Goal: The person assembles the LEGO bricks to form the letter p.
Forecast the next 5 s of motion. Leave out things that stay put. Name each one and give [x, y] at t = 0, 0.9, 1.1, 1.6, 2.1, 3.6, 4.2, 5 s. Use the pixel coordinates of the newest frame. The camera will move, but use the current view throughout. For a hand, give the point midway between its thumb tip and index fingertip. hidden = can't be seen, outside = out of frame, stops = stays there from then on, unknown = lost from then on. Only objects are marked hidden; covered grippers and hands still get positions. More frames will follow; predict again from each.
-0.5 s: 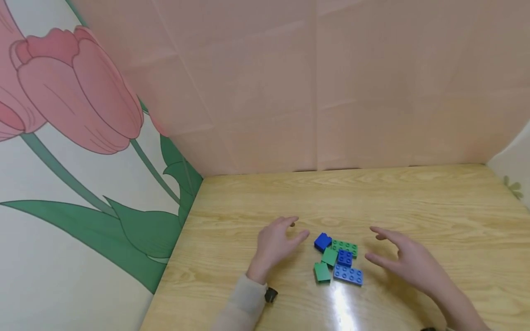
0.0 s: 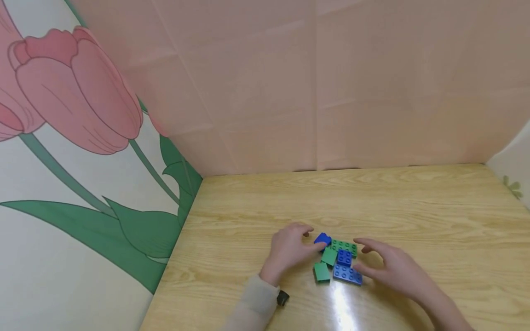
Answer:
dark blue square brick: [323, 241] [323, 239] [323, 239] [323, 238] [320, 236] [322, 215] [326, 217] [327, 219]
dark blue square brick: [344, 258] [344, 258] [343, 258] [343, 257] [346, 256] [351, 257] [354, 258] [360, 247]
left hand: [330, 237] [337, 242] [336, 241] [336, 240] [332, 237] [329, 217] [334, 218] [334, 219]
right hand: [364, 253] [356, 258] [355, 259] [355, 259] [356, 258] [362, 259] [365, 260] [372, 248]

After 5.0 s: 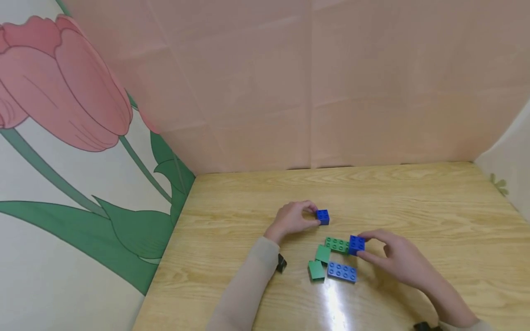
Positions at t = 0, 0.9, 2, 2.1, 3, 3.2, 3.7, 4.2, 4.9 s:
dark blue square brick: [356, 245] [347, 219] [328, 204] [328, 204] [323, 209] stops
right hand: [368, 246] [360, 219] [341, 203] [340, 203] [335, 206] stops

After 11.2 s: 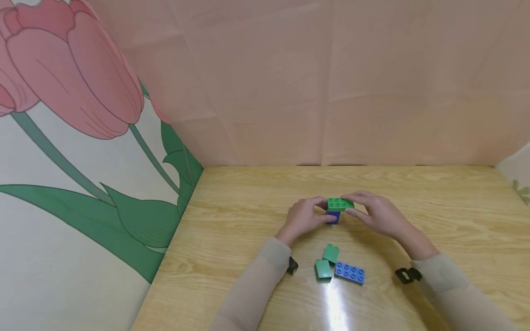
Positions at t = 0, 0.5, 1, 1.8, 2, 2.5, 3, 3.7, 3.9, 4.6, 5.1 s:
green square brick: [331, 253] [331, 253] [331, 253] [331, 253] [331, 253] [331, 253] [331, 253] [332, 255] [332, 254] [333, 251] [337, 233]
right hand: [354, 205] [355, 205] [361, 206] [361, 226] [356, 233] [347, 244] [343, 253] [343, 255] [344, 254] [346, 249] [352, 231]

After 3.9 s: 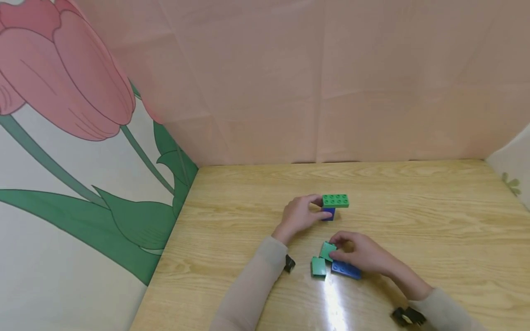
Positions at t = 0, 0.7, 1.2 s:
green square brick: [328, 251] [329, 248] [332, 230]
right hand: [340, 250] [342, 245] [347, 227]

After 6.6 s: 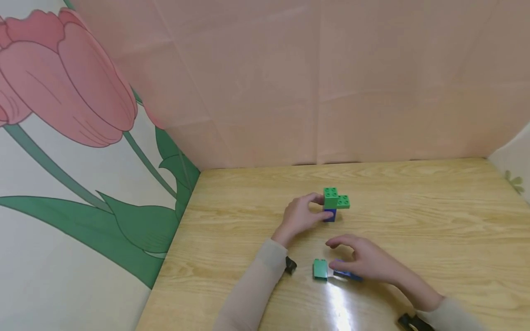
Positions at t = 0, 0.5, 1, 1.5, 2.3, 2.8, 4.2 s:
green square brick: [320, 269] [320, 269] [320, 268] [321, 271] [322, 276] [329, 257] [352, 195]
right hand: [339, 253] [332, 266] [330, 269] [331, 273] [332, 276] [340, 256] [363, 194]

